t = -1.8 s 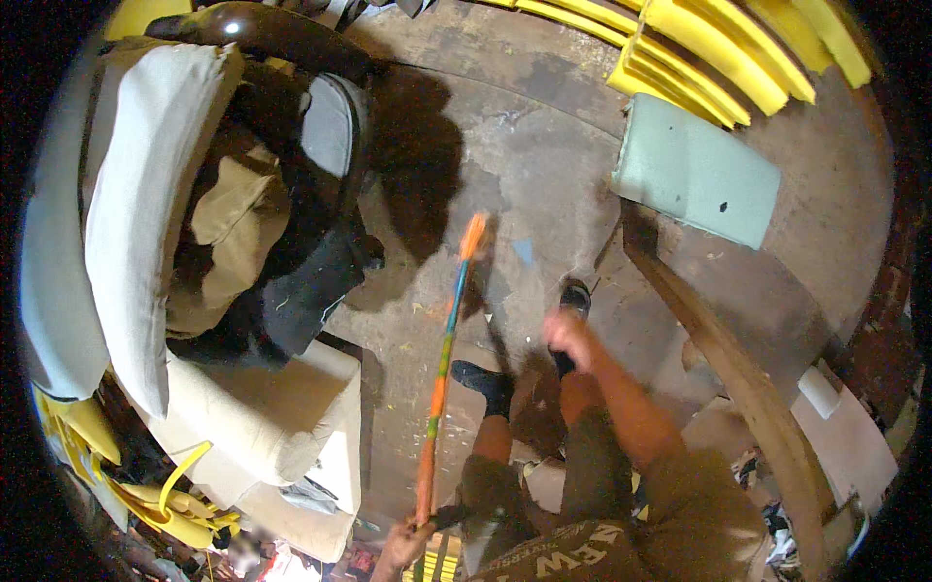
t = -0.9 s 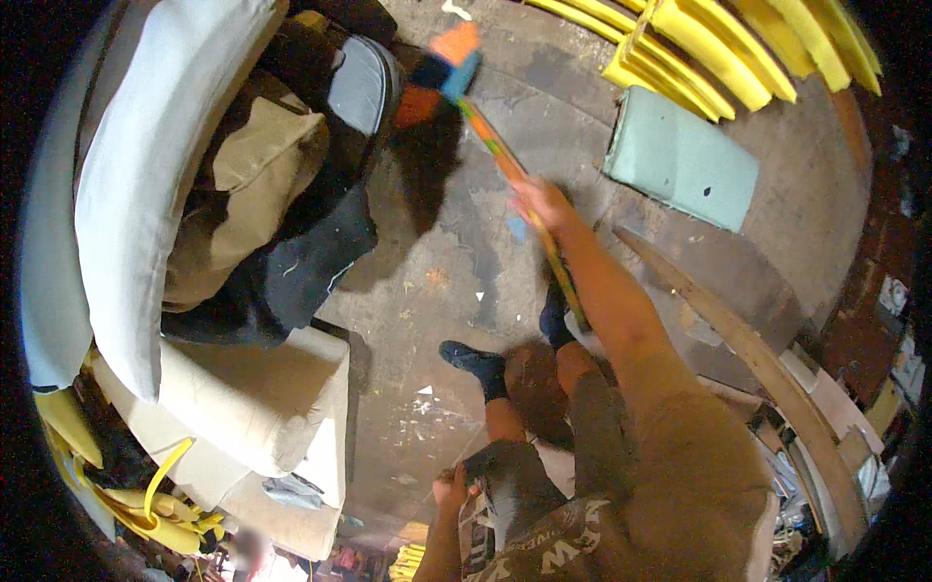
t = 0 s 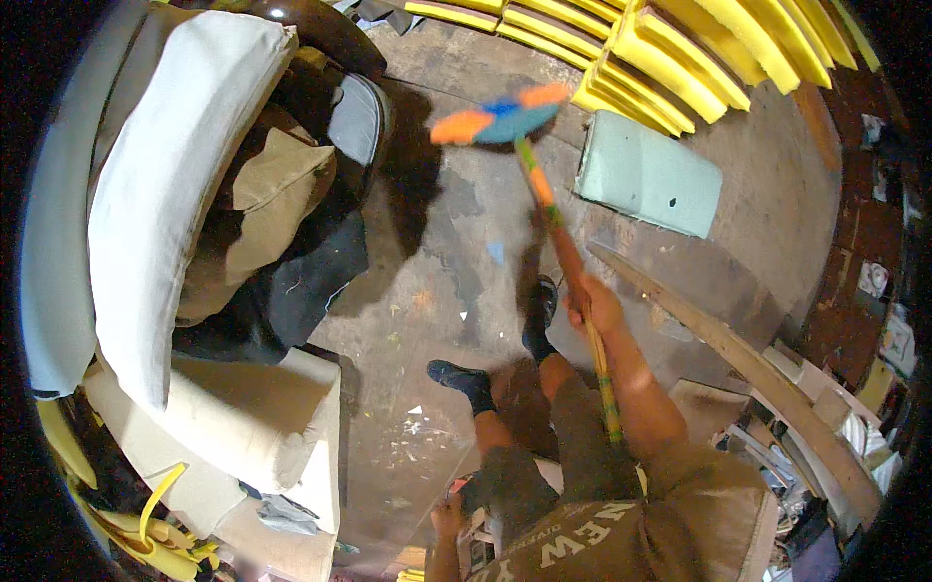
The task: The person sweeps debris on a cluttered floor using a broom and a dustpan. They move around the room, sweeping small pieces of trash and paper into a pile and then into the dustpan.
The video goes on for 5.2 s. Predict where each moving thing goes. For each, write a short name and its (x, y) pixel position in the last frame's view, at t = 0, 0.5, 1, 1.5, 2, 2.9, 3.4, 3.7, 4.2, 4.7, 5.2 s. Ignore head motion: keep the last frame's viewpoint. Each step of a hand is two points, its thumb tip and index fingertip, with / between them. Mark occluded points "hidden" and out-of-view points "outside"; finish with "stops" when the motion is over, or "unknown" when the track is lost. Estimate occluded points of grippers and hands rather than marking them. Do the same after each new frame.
orange and blue broom: (559, 233) (547, 235) (548, 249) (537, 307) (527, 199) (532, 353) (464, 183) (565, 291) (565, 343) (559, 375) (512, 421)
blue fabric piece: (473, 492) (466, 495) (459, 492) (456, 506) (473, 506) (454, 505) (456, 501) (459, 500) (407, 498) (425, 513) (457, 532)
left hand: (456, 498)/(454, 508) (446, 506)/(447, 516) (433, 506)/(438, 515) (433, 525)/(435, 533) (450, 527)/(453, 536) (437, 529)/(439, 539) (434, 523)/(437, 532) (438, 523)/(441, 535) (382, 521)/(387, 530) (405, 535)/(411, 543) (446, 558)/(454, 566)
right hand: (582, 271)/(569, 283) (575, 264)/(554, 278) (560, 272)/(543, 283) (550, 347)/(545, 361) (524, 212)/(537, 224) (571, 391)/(572, 388) (465, 194)/(482, 197) (573, 309)/(581, 330) (564, 371)/(559, 380) (570, 402)/(562, 413) (554, 447)/(549, 450)

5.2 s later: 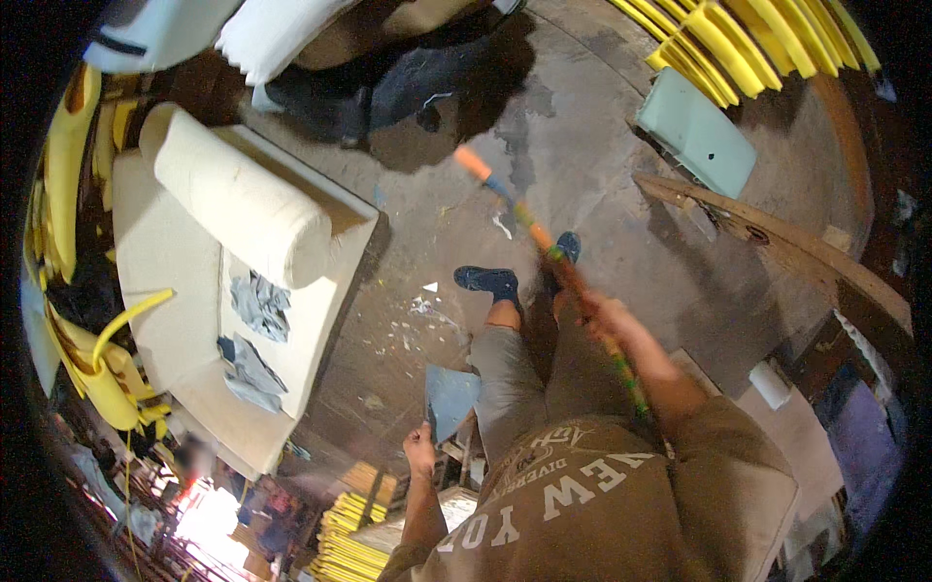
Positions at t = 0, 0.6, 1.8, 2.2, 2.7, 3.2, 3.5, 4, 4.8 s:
orange and blue broom: (553, 256) (473, 330) (598, 269) (494, 339) (629, 325) (551, 296) (493, 375) (635, 319) (675, 295)
blue fabric piece: (450, 396) (435, 417) (433, 421) (430, 414) (427, 391) (422, 404) (424, 401) (484, 313) (585, 158)
left hand: (427, 426)/(432, 439) (414, 440)/(419, 453) (413, 439)/(415, 450) (407, 431)/(409, 445) (411, 406)/(413, 418) (405, 422)/(410, 433) (410, 399)/(416, 410) (487, 332)/(484, 331) (605, 199)/(601, 184)
right hand: (587, 292)/(579, 302) (498, 346)/(497, 354) (591, 281)/(589, 293) (529, 373)/(535, 377) (648, 380)/(646, 387) (565, 323)/(565, 325) (588, 466)/(582, 444) (677, 448)/(674, 436) (713, 374)/(711, 383)

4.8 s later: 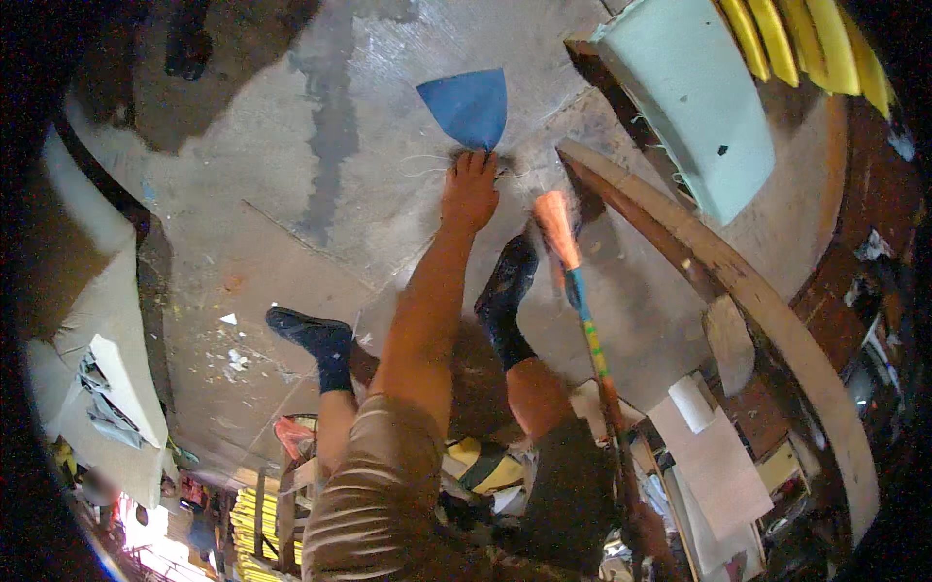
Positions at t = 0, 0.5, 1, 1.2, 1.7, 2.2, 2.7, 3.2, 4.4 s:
orange and blue broom: (599, 364) (595, 368) (567, 468) (643, 496) outside (66, 379) hidden hidden hidden
blue fabric piece: (467, 105) (473, 122) (189, 335) (150, 447) (178, 572) (232, 555) hidden hidden hidden
left hand: (495, 188)/(491, 159) (474, 195)/(473, 189) (211, 374)/(209, 374) (158, 434)/(162, 438) (172, 561)/(176, 555) (204, 550)/(208, 550) unknown
right hand: (634, 513)/(629, 516) (626, 524)/(622, 522) outside outside outside (180, 523)/(177, 490) unknown

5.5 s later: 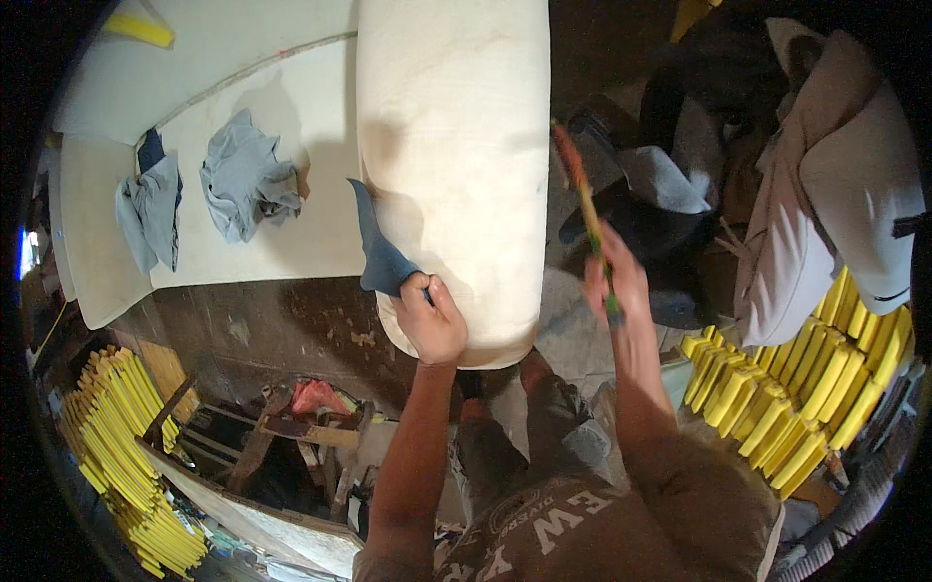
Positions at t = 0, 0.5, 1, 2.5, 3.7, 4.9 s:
orange and blue broom: (575, 172) (558, 321) (573, 296) (571, 439) (417, 379) (278, 380)
blue fabric piece: (379, 250) (385, 236) (397, 232) (331, 502) (355, 519) (263, 484)
left hand: (436, 280)/(428, 278) (445, 269)/(436, 267) (455, 265)/(442, 259) (353, 510)/(352, 511) (376, 529)/(372, 530) (282, 492)/(281, 493)
right hand: (607, 235)/(597, 219) (572, 396)/(577, 367) (542, 349)/(557, 334) (581, 484)/(576, 471) (404, 411)/(399, 410) (285, 397)/(290, 397)

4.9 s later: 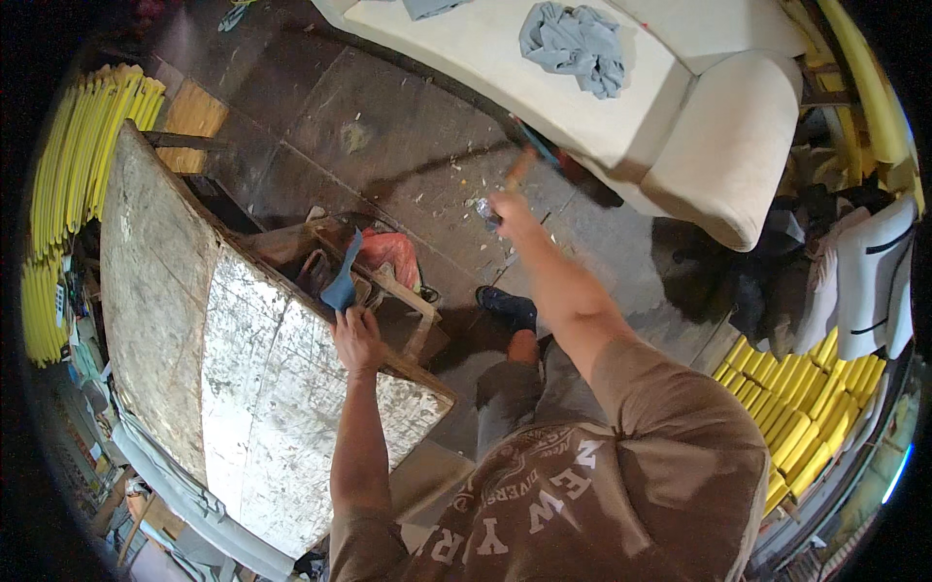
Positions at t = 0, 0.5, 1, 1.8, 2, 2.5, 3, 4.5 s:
orange and blue broom: (518, 172) (554, 228) (549, 265) (659, 306) (592, 269) (617, 256) (494, 179) (524, 277)
right hand: (499, 194)/(500, 199) (600, 346)/(597, 332) (523, 289)/(527, 284) (644, 332)/(641, 339) (587, 301)/(586, 302) (653, 351)/(649, 342) (553, 232)/(552, 235) (560, 241)/(548, 242)

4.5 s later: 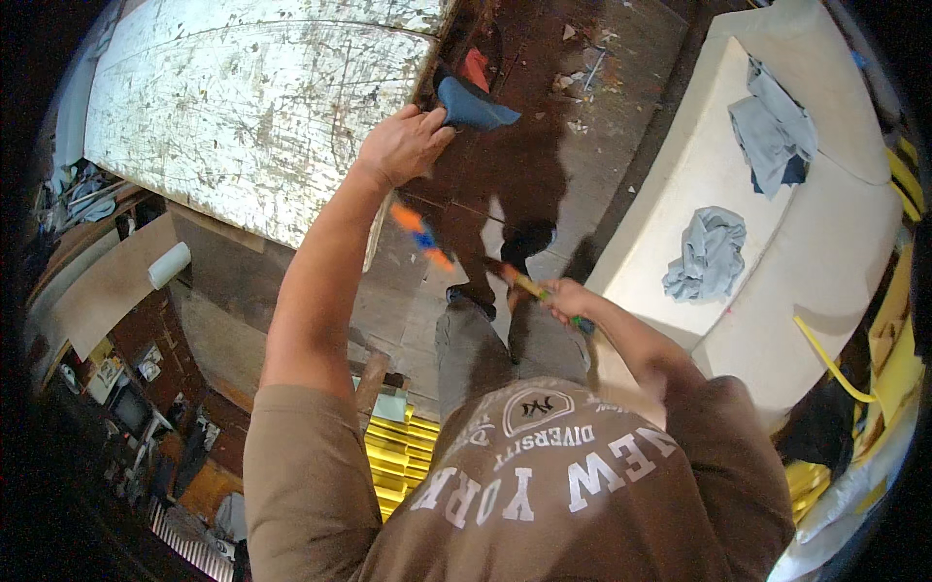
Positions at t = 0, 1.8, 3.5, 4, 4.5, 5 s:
orange and blue broom: (502, 271) (507, 249) (593, 319) (570, 300) (700, 87) (609, 228)
blue fabric piece: (472, 106) (471, 107) (464, 106) (474, 90) outside outside
left hand: (438, 142)/(443, 135) (439, 143)/(445, 135) (442, 147)/(443, 139) (453, 130)/(451, 122) outside outside
right hand: (550, 301)/(541, 284) (556, 290)/(554, 284) (568, 395)/(563, 396) (565, 295)/(555, 295) (675, 138)/(671, 151) (598, 233)/(597, 242)

